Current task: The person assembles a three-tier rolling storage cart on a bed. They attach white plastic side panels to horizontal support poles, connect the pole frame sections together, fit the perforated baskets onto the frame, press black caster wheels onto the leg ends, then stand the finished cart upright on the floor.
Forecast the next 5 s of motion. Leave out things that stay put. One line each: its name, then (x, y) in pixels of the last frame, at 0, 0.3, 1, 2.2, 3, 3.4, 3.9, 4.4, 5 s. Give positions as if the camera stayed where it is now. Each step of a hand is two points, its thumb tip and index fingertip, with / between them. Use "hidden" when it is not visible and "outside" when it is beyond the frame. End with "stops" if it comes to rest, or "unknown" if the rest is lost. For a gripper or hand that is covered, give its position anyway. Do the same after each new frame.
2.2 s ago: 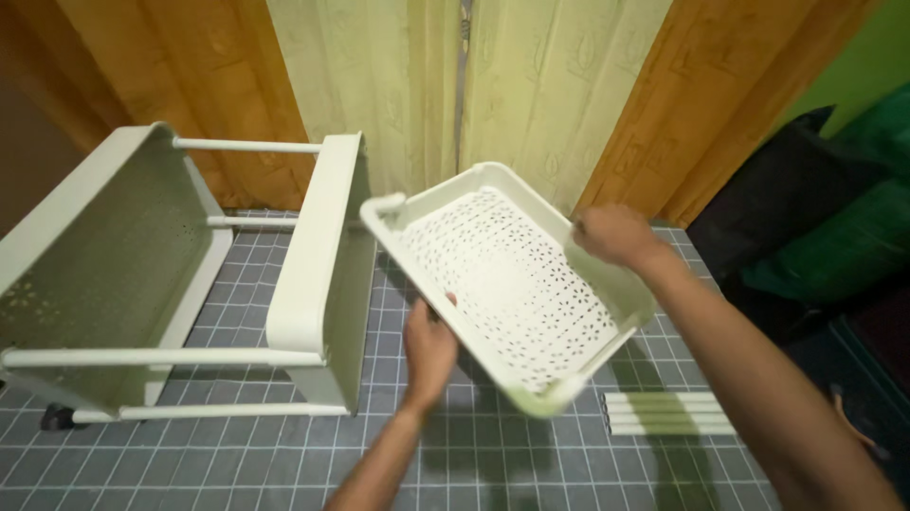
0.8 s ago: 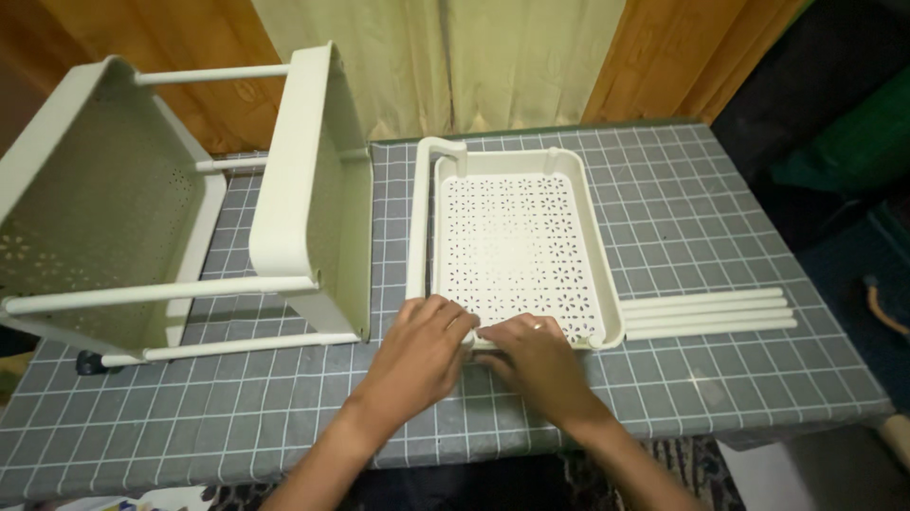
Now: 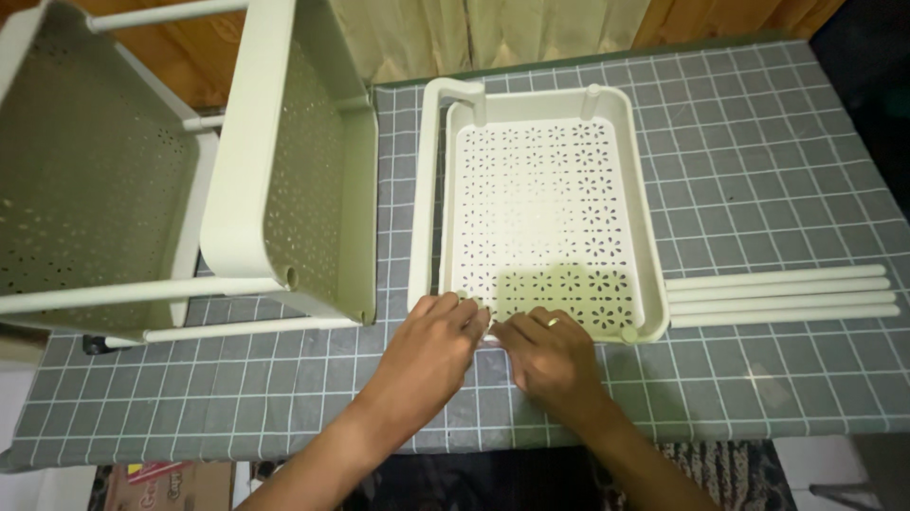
white perforated basket with handle: (540, 220) (531, 217) (541, 231) (534, 218) (535, 214) (523, 221) (538, 215) (531, 218) (528, 206)
left hand: (458, 344)/(483, 314) (459, 343)/(479, 317) (504, 343)/(501, 322) (453, 344)/(465, 324) (472, 338)/(487, 316) (453, 340)/(465, 321) (499, 347)/(483, 344) (541, 321)/(564, 341) (506, 296)/(520, 314)
right hand: (508, 342)/(498, 333) (507, 341)/(491, 332) (521, 340)/(512, 343) (507, 344)/(491, 331) (511, 353)/(501, 331) (600, 287)/(615, 263) (631, 218)/(649, 212) (591, 141)/(591, 112) (605, 68)/(605, 68)

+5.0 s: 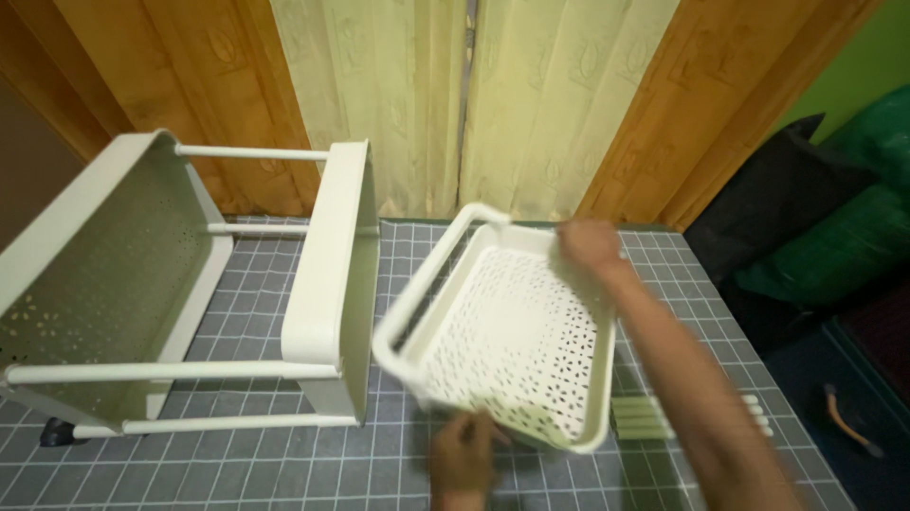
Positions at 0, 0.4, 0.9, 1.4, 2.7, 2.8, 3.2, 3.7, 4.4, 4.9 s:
white perforated basket with handle: (505, 334) (546, 322) (584, 341) (612, 304) (644, 323) (652, 317) (583, 336) (622, 303) (643, 277) (635, 283)
left hand: (486, 412)/(496, 430) (432, 340)/(419, 334) (412, 331)/(409, 305) (451, 309)/(442, 281) (444, 324)/(470, 266) (442, 329)/(464, 271) (447, 342)/(447, 304) (494, 303)/(491, 298) (554, 291)/(541, 290) (552, 296)/(538, 294)
right hand: (563, 239)/(562, 238) (679, 310)/(671, 310) (784, 349)/(753, 336) (757, 325)/(789, 273) (755, 368)/(814, 337) (764, 376)/(836, 341) (730, 375)/(712, 346) (754, 333)/(744, 308) (740, 269)/(743, 258) (731, 277)/(734, 268)

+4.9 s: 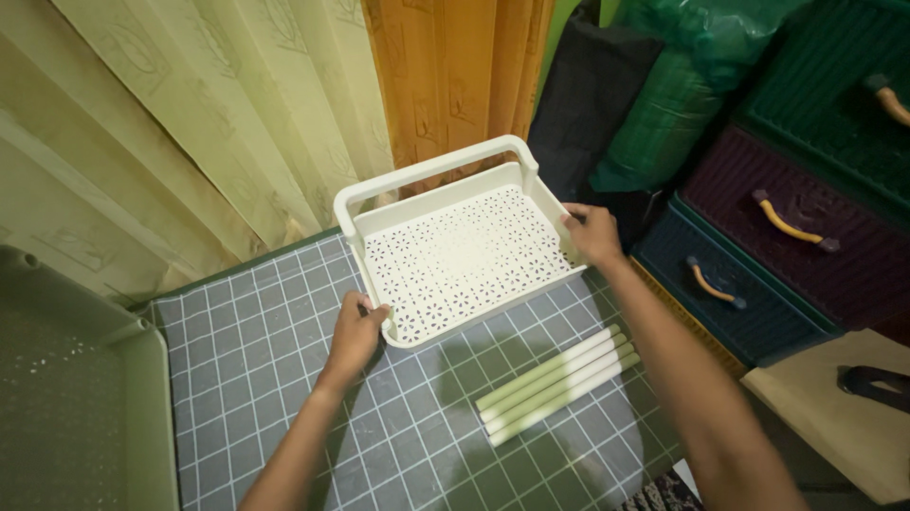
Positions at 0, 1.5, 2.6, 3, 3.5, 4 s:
white two-tier cart frame: (78, 397) (78, 397) (78, 397) (78, 397) (78, 397) outside
white plastic pole: (566, 400) (557, 411) (351, 449) (387, 470) outside outside
left hand: (388, 302)/(374, 304) (469, 460)/(466, 438) (269, 504)/(270, 485) outside outside outside
right hand: (555, 207)/(557, 195) (641, 386)/(636, 357) (435, 425)/(427, 400) (464, 450)/(453, 437) outside outside

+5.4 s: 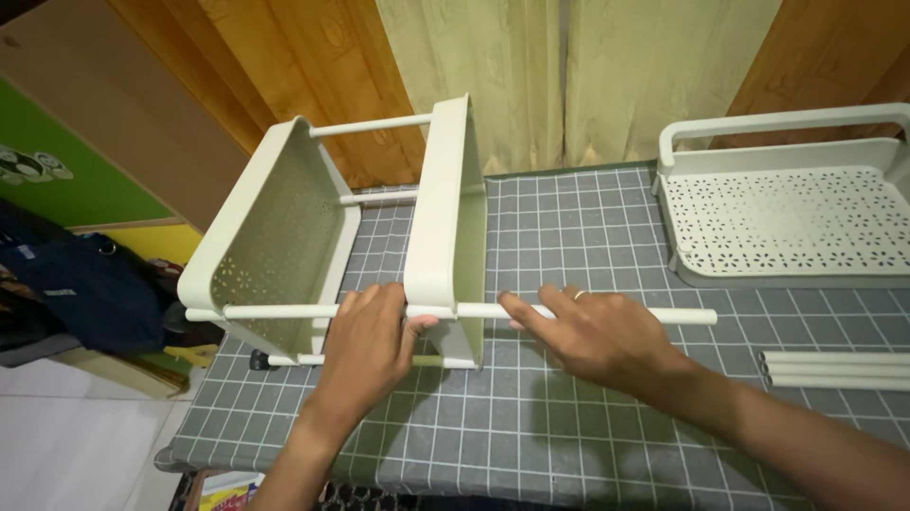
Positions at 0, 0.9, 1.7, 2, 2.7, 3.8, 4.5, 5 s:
white two-tier cart frame: (355, 241) (345, 244) (346, 238) (342, 241) (455, 238) (455, 238) (369, 264) (366, 287)
white plastic pole: (586, 314) (583, 312) (582, 311) (581, 308) (611, 303) stops
white plastic pole: (842, 382) (842, 382) (842, 382) (842, 382) (842, 382) (865, 367) (612, 369) (602, 371)
left hand: (431, 314)/(404, 314) (434, 317)/(408, 310) (436, 317)/(409, 312) (434, 318)/(410, 315) (649, 440)/(657, 420) (729, 354)/(747, 336) (486, 379)/(464, 348) (491, 369)/(466, 362)
right hand: (532, 329)/(506, 295) (506, 322)/(491, 296) (499, 321)/(472, 296) (494, 311)/(469, 303) outside outside (617, 390)/(586, 352) (611, 385)/(580, 363)

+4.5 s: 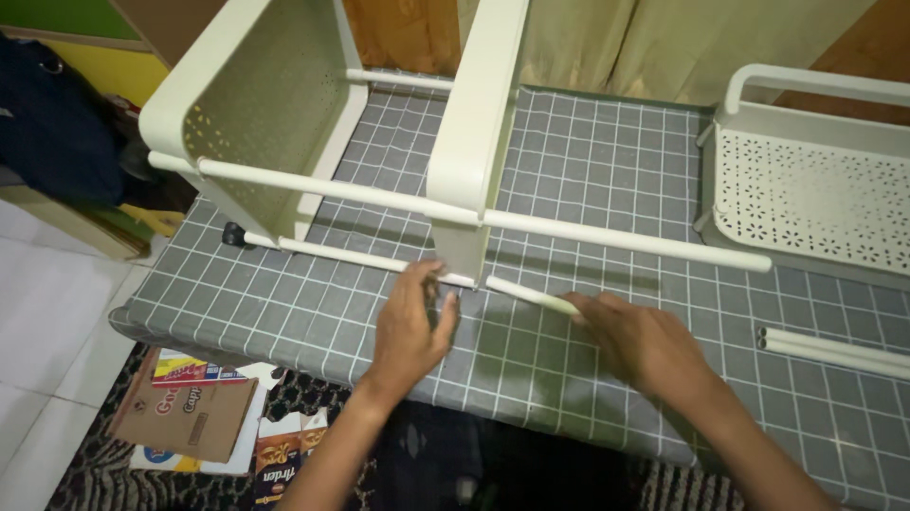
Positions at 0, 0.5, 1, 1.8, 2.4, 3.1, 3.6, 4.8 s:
white two-tier cart frame: (348, 142) (342, 171) (347, 191) (336, 151) (343, 136) (350, 118) (376, 124) (335, 79)
white plastic pole: (626, 240) (626, 240) (626, 240) (626, 240) (626, 240) (626, 240) (584, 214) (576, 252)
white plastic pole: (583, 311) (573, 314) (571, 315) (566, 309) (562, 309) (579, 308) (568, 289) (577, 180)
left hand: (455, 296)/(439, 260) (462, 288)/(437, 276) (460, 291)/(441, 271) (454, 288)/(439, 275) (455, 288)/(441, 270) (381, 141)/(365, 101) (259, 56)/(217, 38) (266, 167)/(200, 143)
right hand: (584, 331)/(562, 290) (579, 326)/(553, 299) (541, 318)/(533, 294) (508, 298)/(505, 289) (508, 301)/(492, 292) (517, 112)/(515, 51) (496, 67)/(503, 78) (480, 200)/(484, 156)

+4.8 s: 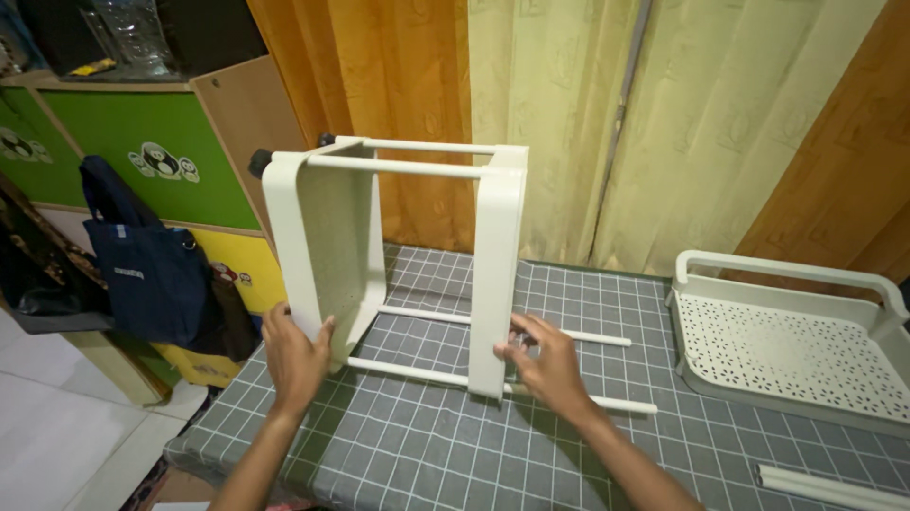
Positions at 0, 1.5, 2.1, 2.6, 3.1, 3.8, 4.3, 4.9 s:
white two-tier cart frame: (398, 263) (395, 239) (389, 264) (399, 311) (481, 341) stops
white plastic pole: (583, 399) (585, 366) (563, 268) (577, 286) stops
white plastic pole: (576, 336) (563, 284) (570, 193) (593, 221) stops
white plastic pole: (828, 495) (828, 495) (828, 495) (828, 495) (828, 495) (828, 495) outside (735, 448)
left hand: (332, 322)/(289, 303) (295, 185)/(275, 182) (300, 309)/(255, 287) (317, 385)/(275, 362) (461, 435)/(457, 415) outside/(743, 488) outside/(739, 484) (651, 457)/(643, 395)
right hand: (500, 350)/(503, 316) (502, 219)/(492, 211) (491, 363)/(496, 313) (488, 447)/(492, 417) (592, 443)/(595, 403) outside outside (798, 496)/(809, 482)

